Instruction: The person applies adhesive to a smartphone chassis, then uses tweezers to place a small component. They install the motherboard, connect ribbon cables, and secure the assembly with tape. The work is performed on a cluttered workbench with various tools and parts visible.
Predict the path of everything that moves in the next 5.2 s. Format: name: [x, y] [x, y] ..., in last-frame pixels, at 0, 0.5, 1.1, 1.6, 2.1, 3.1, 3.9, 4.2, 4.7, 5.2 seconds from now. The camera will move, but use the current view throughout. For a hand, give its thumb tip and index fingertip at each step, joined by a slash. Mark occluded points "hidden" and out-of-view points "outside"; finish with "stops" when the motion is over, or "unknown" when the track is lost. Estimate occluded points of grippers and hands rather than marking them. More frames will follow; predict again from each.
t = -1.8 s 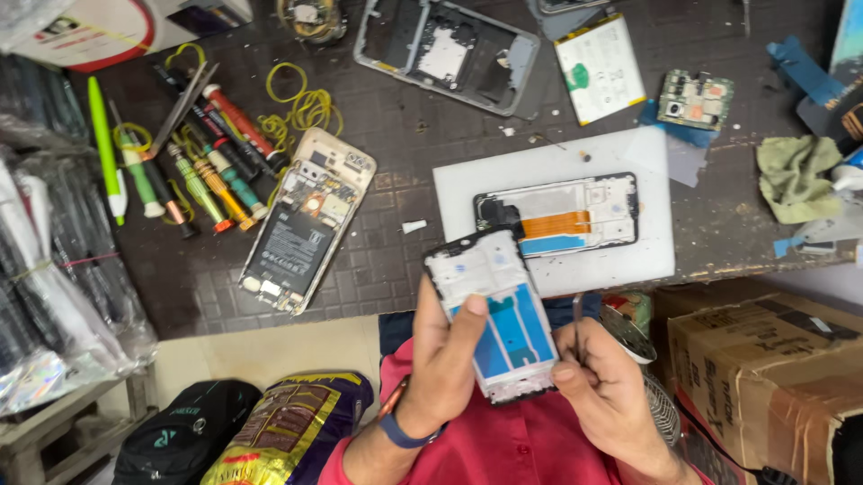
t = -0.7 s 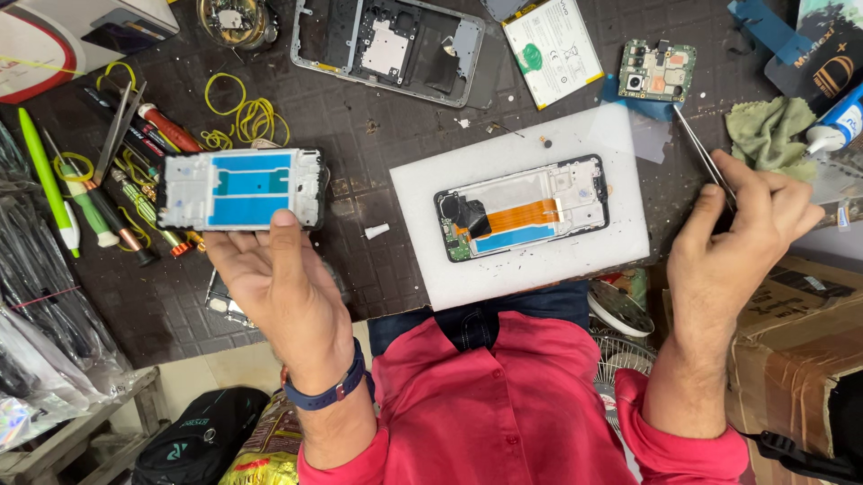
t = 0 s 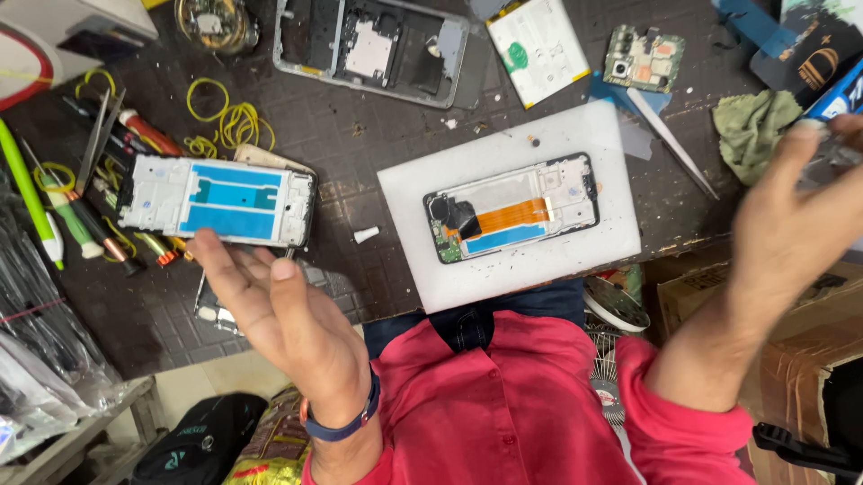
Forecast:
white and blue glue tube: [841, 98] [841, 98] [849, 186] [855, 256] [788, 247] [646, 228] [618, 226] [614, 226] [611, 218] [611, 219]
small clear plastic bag: [831, 162] hidden hidden [707, 224] [759, 82] stops
left hand: [288, 263]/[205, 231] [310, 280]/[221, 248] [493, 300]/[420, 250] [669, 257]/[681, 224] [843, 185]/[793, 40] [471, 239]/[457, 225] stops

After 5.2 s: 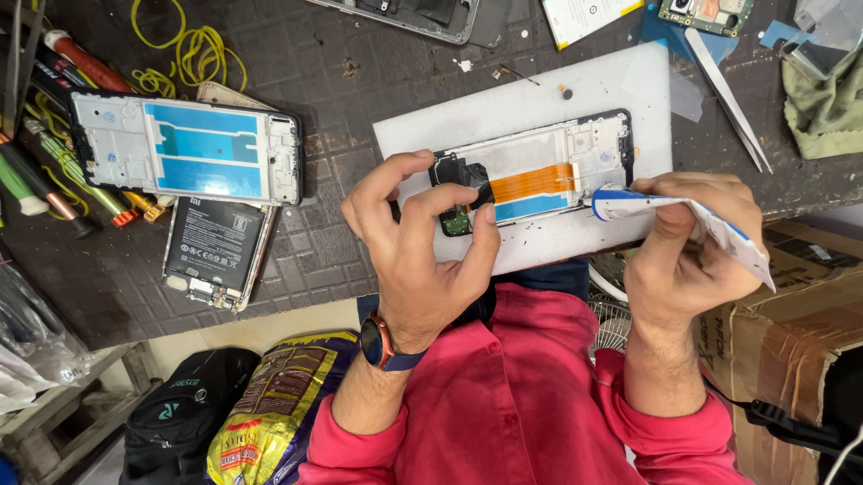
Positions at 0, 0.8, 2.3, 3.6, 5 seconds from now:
white and blue glue tube: [685, 216] [852, 72] [846, 68] stops
left hand: [484, 211]/[466, 193] [485, 212]/[466, 193] [418, 230]/[403, 222] [434, 220]/[412, 217] [436, 218]/[410, 213]
right hand: [667, 202]/[684, 187] outside/[833, 106] [852, 91]/[861, 68] [618, 187]/[629, 174] [606, 207]/[598, 191]

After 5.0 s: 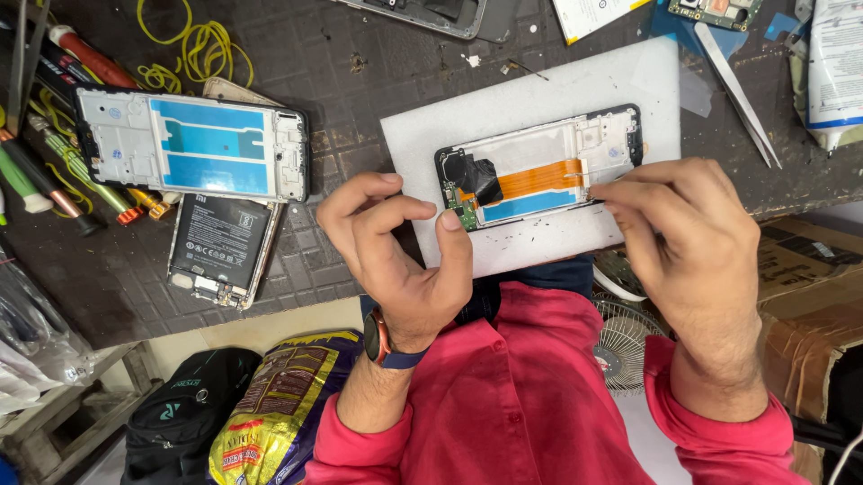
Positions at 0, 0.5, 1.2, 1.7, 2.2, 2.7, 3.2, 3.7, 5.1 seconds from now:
metal tweezers: [738, 94] [738, 94] [732, 95] [816, 138] [737, 217] [730, 216] [752, 217] [765, 213] [761, 42]
white and blue glue tube: [836, 67] [836, 67] [836, 67] [836, 67] [836, 67] [836, 67] [836, 67] [836, 67] [851, 30]
small thin flex cable: [527, 70] [527, 70] [527, 70] [527, 70] [527, 70] [527, 70] [527, 70] [527, 70] [495, 106]
left hand: [445, 213]/[421, 206] [445, 212]/[421, 206] [460, 218]/[449, 206] [524, 207]/[593, 176] [543, 202]/[605, 182] [547, 198]/[604, 183] [544, 192]/[606, 182] [534, 193]/[574, 146] [500, 104]/[499, 92]
right hand: [613, 201]/[606, 185] [626, 207]/[615, 188] [741, 183]/[752, 148] [783, 208]/[791, 187] [649, 200]/[653, 205] [648, 199]/[652, 204] [674, 201]/[678, 206] [694, 199]/[696, 203] [820, 104]/outside

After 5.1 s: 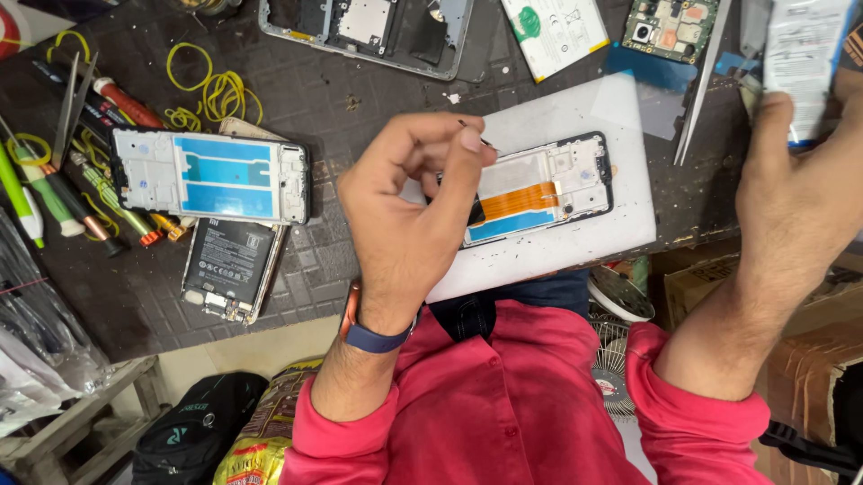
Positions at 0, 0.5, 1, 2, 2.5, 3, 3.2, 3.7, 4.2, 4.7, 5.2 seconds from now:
white and blue glue tube: [802, 65] [853, 151] [812, 149] [696, 141] [681, 151] [673, 156] [681, 157] [671, 160] [674, 160] [770, 153] [816, 138]
small thin flex cable: [476, 136] [474, 145] [464, 140] [454, 122] [467, 123] [469, 121] [471, 122] [471, 121] [474, 123] [478, 127] [490, 130]
left hand: [473, 134]/[472, 124] [473, 151]/[471, 145] [469, 153]/[465, 143] [451, 154]/[440, 126] [452, 152]/[449, 138] [455, 151]/[451, 137] [456, 151]/[452, 137] [459, 151]/[453, 137] [460, 151]/[457, 139] [465, 150]/[456, 128] [480, 152]/[478, 127]
right hand: [784, 131]/[829, 96] [846, 144]/[853, 121] unknown

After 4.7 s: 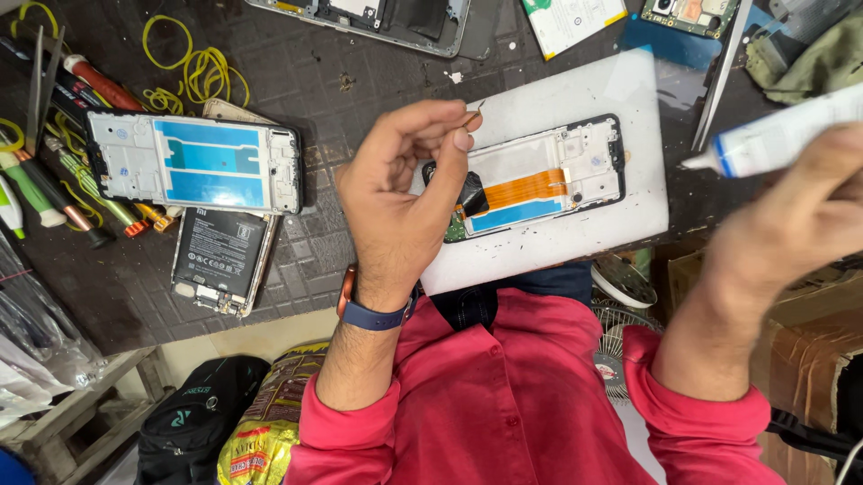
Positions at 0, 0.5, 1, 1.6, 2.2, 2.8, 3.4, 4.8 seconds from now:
white and blue glue tube: [789, 135] [837, 117] [812, 65] [818, 77] stops
small thin flex cable: [476, 109] [496, 115] [499, 123] [580, 146] [585, 132] [572, 129] stops
left hand: [463, 136]/[454, 112] [479, 139]/[478, 111] [483, 139]/[475, 106] [548, 150]/[558, 124] [562, 147]/[561, 124] [555, 135]/[555, 117] [549, 137]/[539, 134] [549, 133]/[540, 134]
right hand: [831, 141]/[798, 154] [852, 132]/[824, 122] [845, 83]/[827, 72] [836, 130]/[820, 135] [596, 146]/[610, 137] [588, 131]/[594, 128] [576, 131]/[587, 124] [794, 107]/[799, 72]

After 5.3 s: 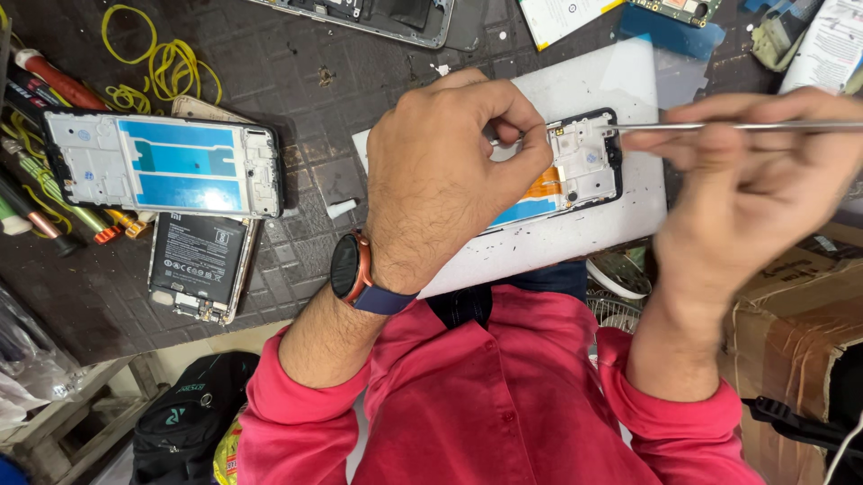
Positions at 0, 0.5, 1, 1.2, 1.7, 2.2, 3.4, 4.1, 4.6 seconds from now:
metal tweezers: [735, 127] [697, 137] [699, 141] [699, 142] [700, 140] [701, 141] [819, 216] [846, 310] [254, 10]
small thin flex cable: [556, 131] [555, 130] [555, 129] [556, 129] [557, 130] [557, 128] [565, 150] [565, 150] hidden
left hand: [537, 133]/[528, 134] [540, 130]/[530, 131] [540, 126]/[530, 121] [546, 128]/[535, 99] [550, 131]/[555, 123] [548, 132]/[550, 125] [545, 145]/[545, 130] [349, 306]/[340, 309] [378, 299]/[366, 303]
right hand: [711, 133]/[743, 126] [650, 129]/[693, 135] [644, 131]/[688, 134] [644, 130]/[689, 136] [645, 134]/[689, 134] [643, 132]/[689, 135] [841, 225]/[839, 192] [731, 243]/[734, 206] [290, 36]/[311, 4]

